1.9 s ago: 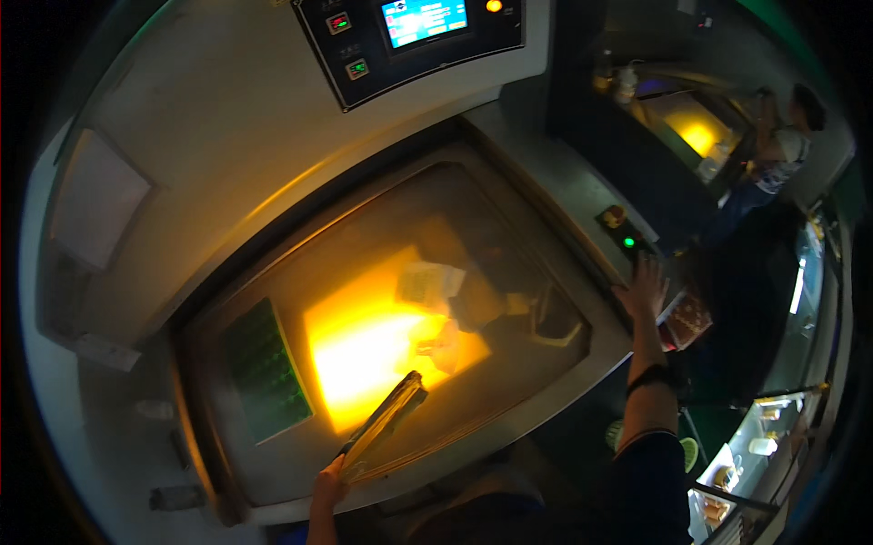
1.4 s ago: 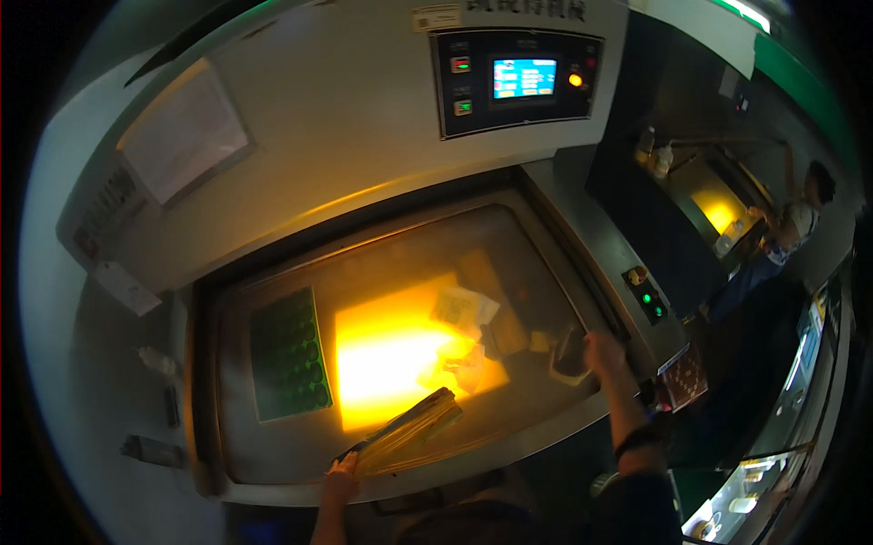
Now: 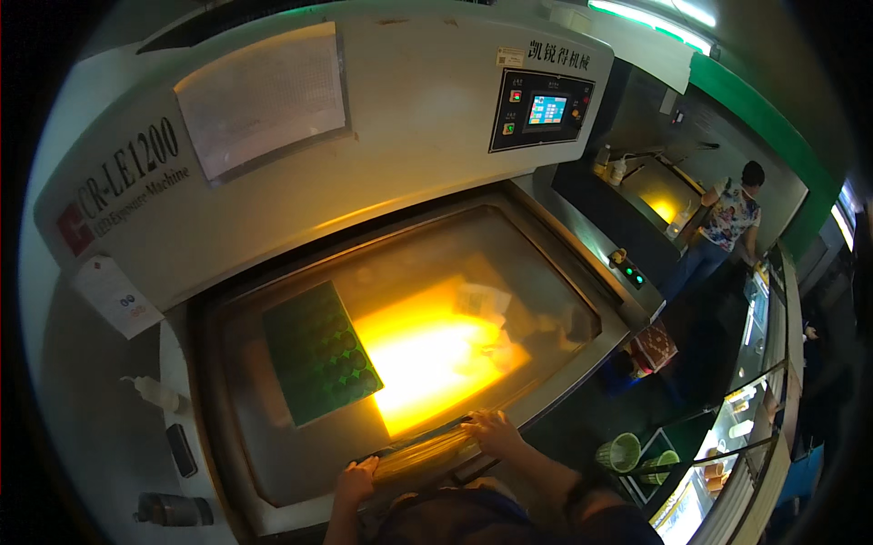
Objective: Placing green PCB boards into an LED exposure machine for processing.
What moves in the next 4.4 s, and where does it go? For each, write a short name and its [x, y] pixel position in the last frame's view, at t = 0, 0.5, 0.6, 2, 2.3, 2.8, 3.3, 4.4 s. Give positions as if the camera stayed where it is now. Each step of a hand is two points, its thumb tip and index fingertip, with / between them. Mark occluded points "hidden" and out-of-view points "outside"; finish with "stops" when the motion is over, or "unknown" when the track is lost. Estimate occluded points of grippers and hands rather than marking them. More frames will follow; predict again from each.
yellow squeegee: [423, 454] [432, 447] [448, 445] hidden hidden hidden hidden [508, 446]
long green PCB: hidden hidden hidden [303, 459] [303, 459] [303, 459] [337, 434] outside
framed clear lid with black handle: hidden [365, 245] [365, 245] [355, 389] [322, 406] [282, 414] [330, 370] [564, 439]
left hand: [372, 479]/[377, 459] [405, 496]/[394, 468] [426, 491]/[412, 469] outside outside [343, 455]/[296, 465] [308, 467]/[305, 480] [451, 530]/[454, 529]
right hand: [478, 436]/[466, 421] [470, 418]/[453, 411] [487, 415]/[473, 411] [501, 452]/[513, 435] [538, 429]/[550, 408] [527, 380]/[552, 382] [474, 328]/[522, 321] outside

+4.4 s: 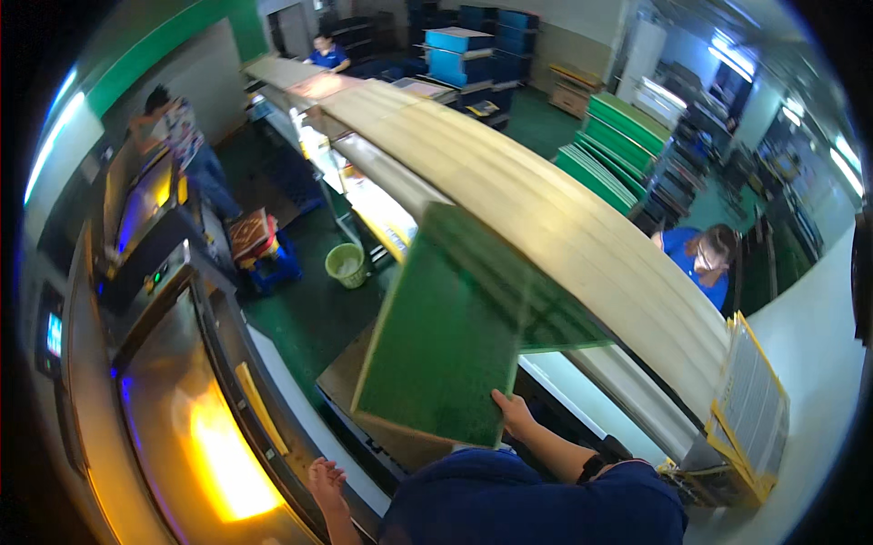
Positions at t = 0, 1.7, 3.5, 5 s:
long green PCB: [447, 327] [567, 337] hidden hidden
long PCB with striped film: hidden [588, 266] hidden outside
framed clear lid with black handle: [85, 436] [85, 436] [200, 535] [244, 490]
left hand: [317, 465]/[323, 460] [365, 490]/[372, 483] [296, 515]/[286, 527] [290, 494]/[278, 523]
right hand: [493, 393]/[485, 396] [518, 310]/[504, 304] [174, 457]/[154, 448] [306, 430]/[301, 431]

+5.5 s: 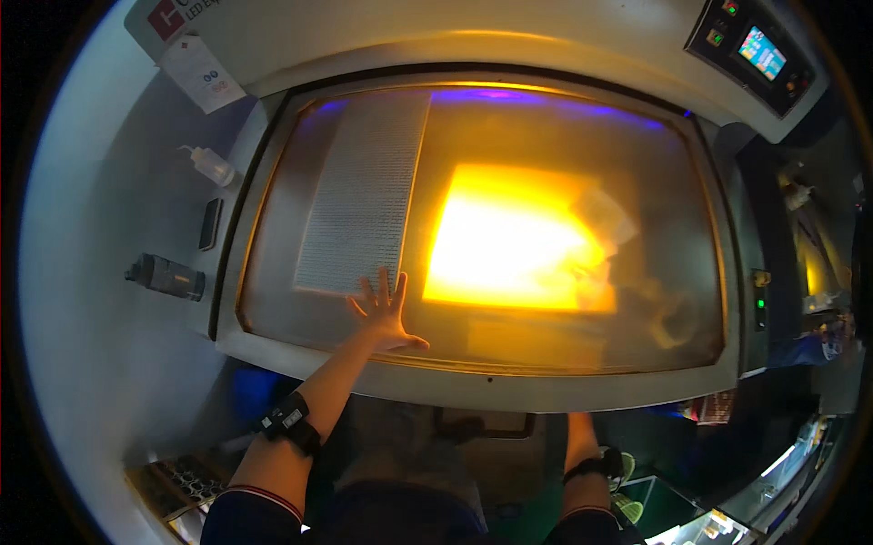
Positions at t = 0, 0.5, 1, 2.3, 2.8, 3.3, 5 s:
yellow squeegee: [529, 341] [516, 330] [564, 464] [350, 212] [380, 106] [344, 249] [367, 224]
left hand: [428, 351]/[402, 276] [418, 347]/[391, 273] [410, 334]/[379, 263] [314, 223]/[325, 201] [335, 115]/[344, 110] [310, 260]/[321, 243] [316, 242]/[324, 224]
right hand: [555, 382]/[564, 371] [558, 381]/[564, 370] [543, 509]/[537, 499] [436, 219]/[413, 199] [444, 107]/[430, 96] [426, 270]/[406, 247] [435, 254]/[420, 236]

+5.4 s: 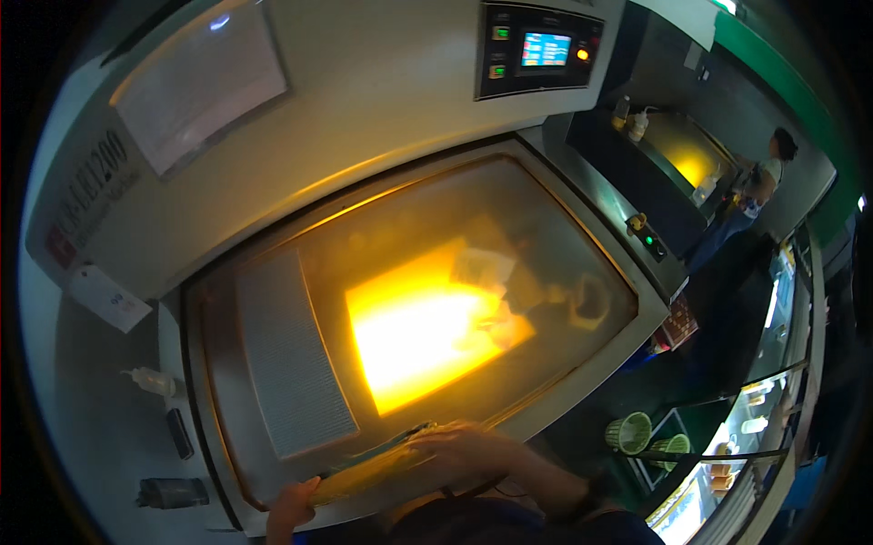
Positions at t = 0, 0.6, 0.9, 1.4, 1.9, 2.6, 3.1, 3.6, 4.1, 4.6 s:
yellow squeegee: [371, 467] [432, 407] [430, 414] [443, 422] [312, 352] [385, 427] [384, 418] [475, 412] [469, 406] [469, 406]
framed clear lid with black handle: hidden hidden hidden hidden hidden hidden hidden hidden [366, 286] [358, 326]
left hand: [316, 504]/[321, 478] [386, 471]/[383, 438] [391, 479]/[386, 443] [391, 484]/[387, 451] [268, 397]/[262, 373] [326, 457]/[331, 431] [342, 462]/[340, 430] [452, 510]/[432, 496] [450, 531]/[453, 526] outside
right hand: [444, 462]/[420, 447] [653, 279]/[661, 264] [640, 268]/[664, 248] [587, 307]/[586, 289] [555, 461]/[559, 443] [457, 450]/[451, 418] [439, 411]/[415, 391] [528, 390]/[513, 389] [460, 391]/[442, 374] [462, 418]/[471, 403]

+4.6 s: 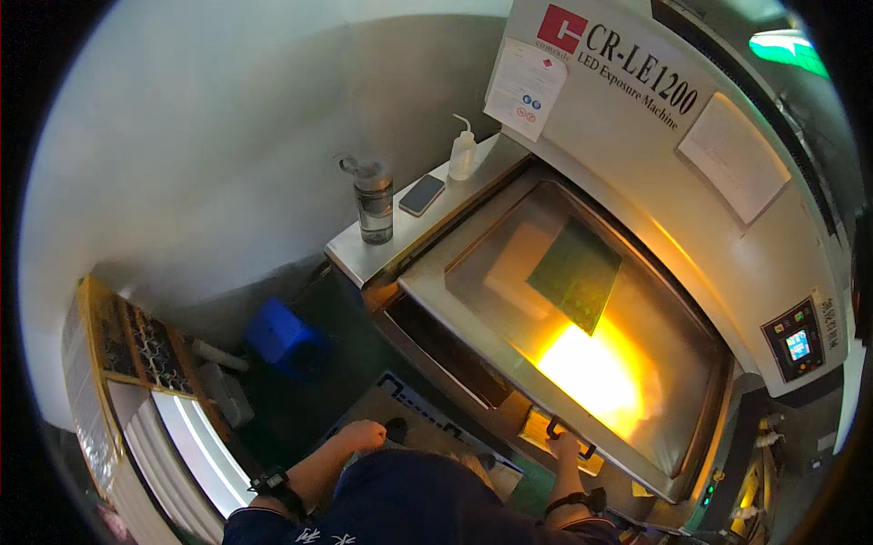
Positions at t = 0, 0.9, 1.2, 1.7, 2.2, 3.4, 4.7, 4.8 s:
green PCB with round patterns: [577, 274] hidden hidden hidden [522, 341] outside hidden hidden
wide PCB with grid-patterned film: hidden hidden hidden hidden hidden outside [572, 362] [564, 339]
framed clear lid with black handle: [580, 327] [609, 291] [647, 289] [704, 312] [666, 296] [675, 315] stops
left hand: [382, 441]/[383, 443] [506, 333]/[505, 321] [510, 335]/[509, 319] [466, 299]/[466, 279] [492, 313]/[490, 306] outside [503, 374]/[510, 371] [506, 364]/[511, 361]
right hand: [547, 441]/[558, 441] [686, 424]/[692, 428] [717, 401]/[720, 404] [735, 371]/[740, 370] [725, 397]/[745, 397] [287, 541]/[299, 537] [437, 491]/[432, 484] [451, 484]/[444, 478]

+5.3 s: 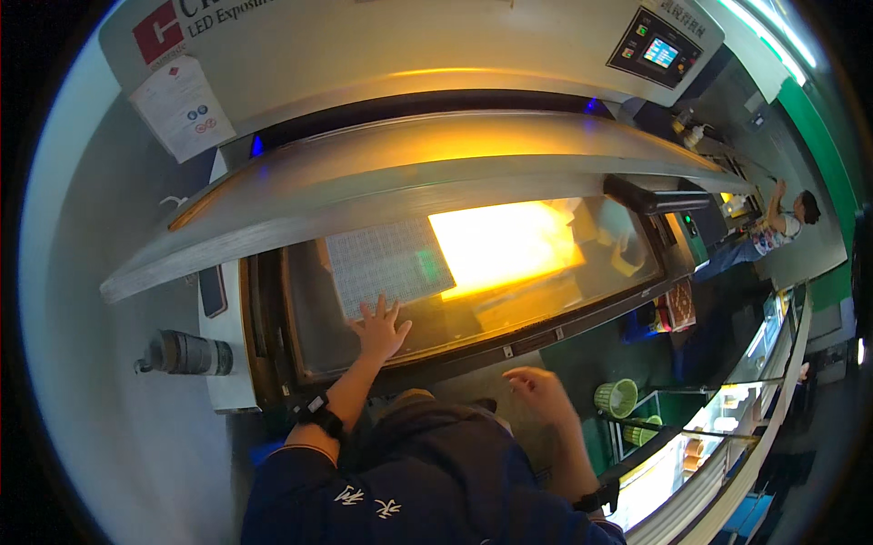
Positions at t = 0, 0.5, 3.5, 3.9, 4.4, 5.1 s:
yellow squeegee: [525, 302] [525, 302] [525, 302] [525, 302] [525, 302] [632, 376]
wide PCB with grid-patterned film: [387, 256] hidden [383, 227] stops
framed clear lid with black handle: [423, 163] [434, 157] [459, 240] stops
right hand: [515, 382]/[510, 375] [617, 212]/[640, 192] [727, 342]/[733, 311] [555, 375]/[554, 358] [548, 336]/[548, 325] [639, 411]/[637, 407]

